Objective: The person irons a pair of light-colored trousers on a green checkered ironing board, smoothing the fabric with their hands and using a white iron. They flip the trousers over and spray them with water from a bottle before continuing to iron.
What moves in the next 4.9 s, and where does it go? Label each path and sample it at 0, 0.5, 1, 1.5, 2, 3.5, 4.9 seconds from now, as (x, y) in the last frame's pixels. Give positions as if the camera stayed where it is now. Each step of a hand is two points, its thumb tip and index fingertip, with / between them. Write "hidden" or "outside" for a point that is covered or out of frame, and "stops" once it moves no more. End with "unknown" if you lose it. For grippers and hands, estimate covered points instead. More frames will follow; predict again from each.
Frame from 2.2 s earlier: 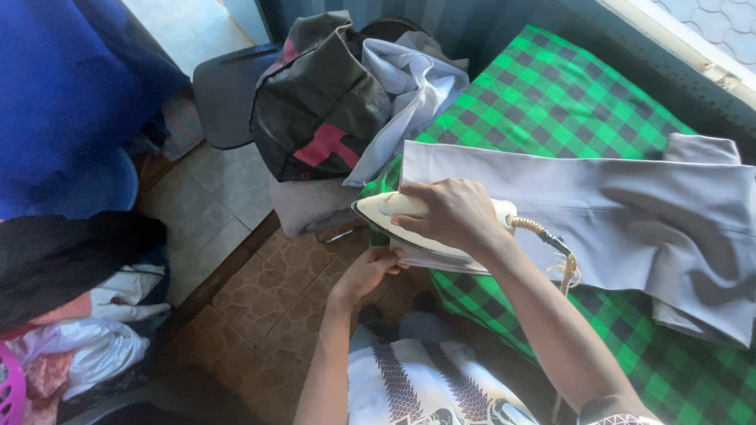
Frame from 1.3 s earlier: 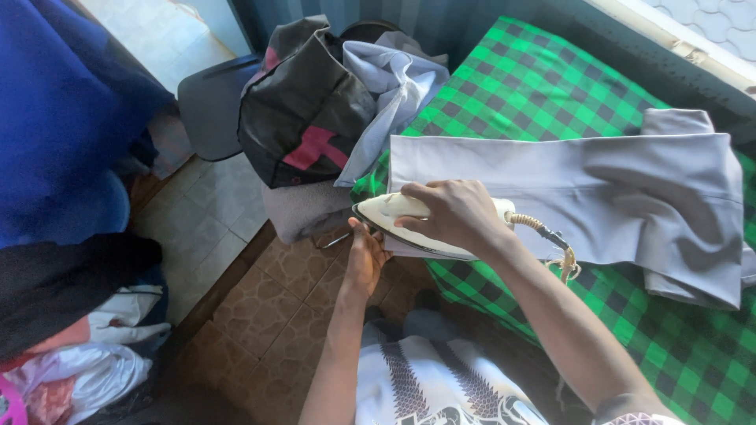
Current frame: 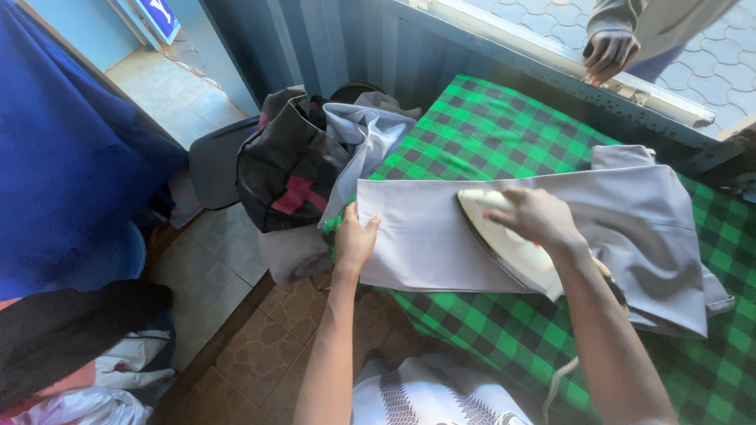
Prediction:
white clothes iron: (514, 240) (487, 250) (535, 243) (472, 263) (426, 256) (466, 243) (515, 255)
light grey trousers: (555, 236) (557, 234) (557, 233) (473, 225) (495, 231) (503, 234) (505, 232)
left hand: (379, 217)/(358, 206) (371, 215)/(365, 204) (368, 219)/(356, 206) (223, 248)/(211, 243) (324, 262)/(332, 269) (275, 262)/(309, 245) (437, 247)/(414, 216)
right hand: (482, 217)/(495, 196) (465, 242)/(472, 218) (507, 218)/(522, 201) (439, 237)/(450, 224) (383, 233)/(403, 222) (428, 216)/(447, 202) (488, 235)/(516, 227)

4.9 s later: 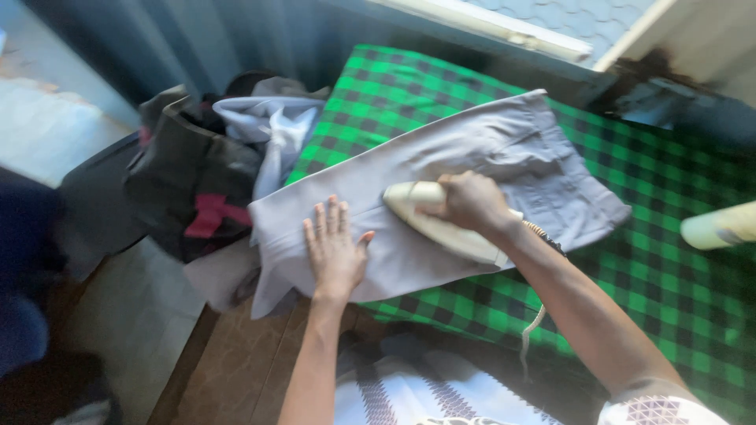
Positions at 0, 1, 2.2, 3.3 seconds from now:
white clothes iron: (451, 220) (490, 229) (704, 287) (673, 285)
light grey trousers: (437, 201) (425, 212) (490, 178) (445, 193)
left hand: (375, 234)/(345, 207) (280, 287)/(287, 282) (390, 148)/(396, 122) (288, 182)/(259, 185)
right hand: (422, 209)/(446, 194) (471, 212)/(503, 209) (748, 315)/(736, 290) (537, 149)/(583, 138)

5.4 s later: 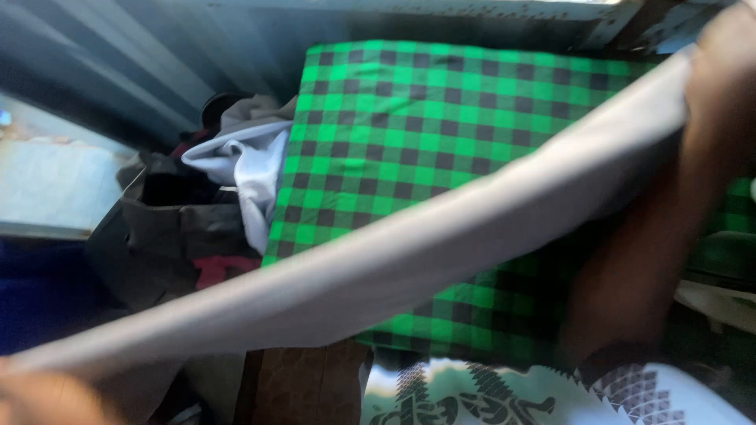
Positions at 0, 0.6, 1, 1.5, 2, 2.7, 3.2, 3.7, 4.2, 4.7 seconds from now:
light grey trousers: (413, 248) (459, 177) (445, 176) (455, 170) (456, 165) (444, 168) stops
right hand: (662, 59)/(670, 79) (507, 87)/(517, 64) (587, 42)/(603, 40) (628, 134)/(652, 151) (649, 111)/(666, 111) (570, 114)/(606, 93) (488, 187)/(490, 170) unknown

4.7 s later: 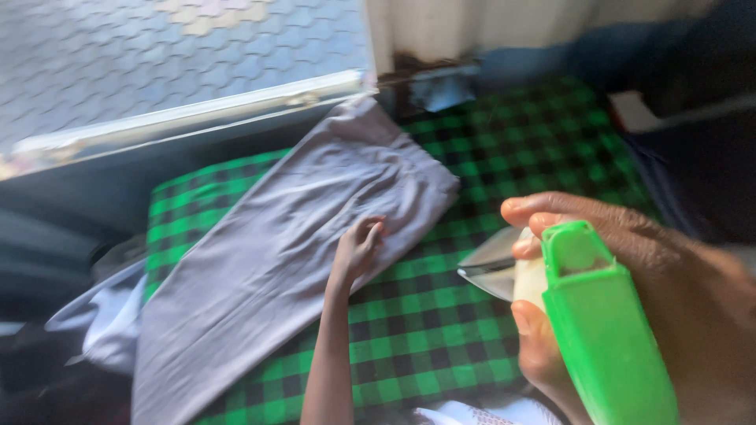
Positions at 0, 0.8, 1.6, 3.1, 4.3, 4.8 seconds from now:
spray bottle with green trigger: (503, 226) (339, 404) (283, 363) (235, 415) (329, 336) (363, 375)
left hand: (380, 230)/(382, 225) (205, 321)/(176, 303) (171, 339)/(172, 332) (55, 407)/(70, 374) (110, 361)/(113, 349) (111, 359)/(113, 350)

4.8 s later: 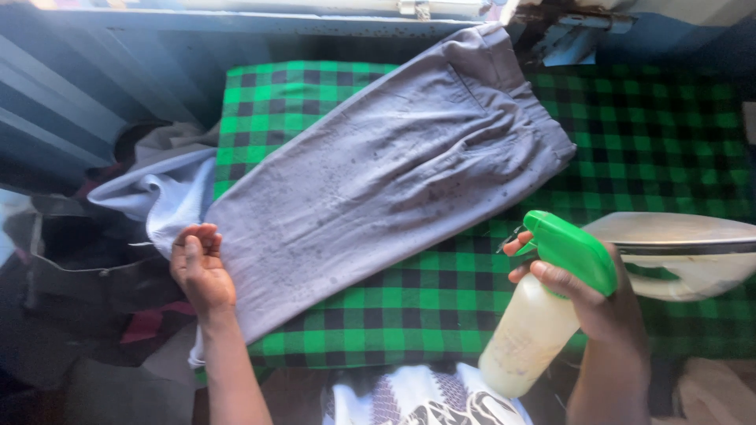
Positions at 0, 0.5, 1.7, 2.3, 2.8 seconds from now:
white clothes iron: (679, 254) (679, 254) (679, 254) (679, 254) (638, 235)
spray bottle with green trigger: (541, 313) (465, 338) (618, 109) (644, 92) (644, 92)
left hand: (191, 240)/(192, 231) (193, 240)/(196, 232) (200, 240)/(202, 233) (197, 243)/(199, 236) (209, 233)/(211, 228)
right hand: (537, 269)/(519, 246) (445, 320)/(426, 298) (659, 43)/(703, 49) (663, 181)/(669, 190) (656, 246)/(678, 237)

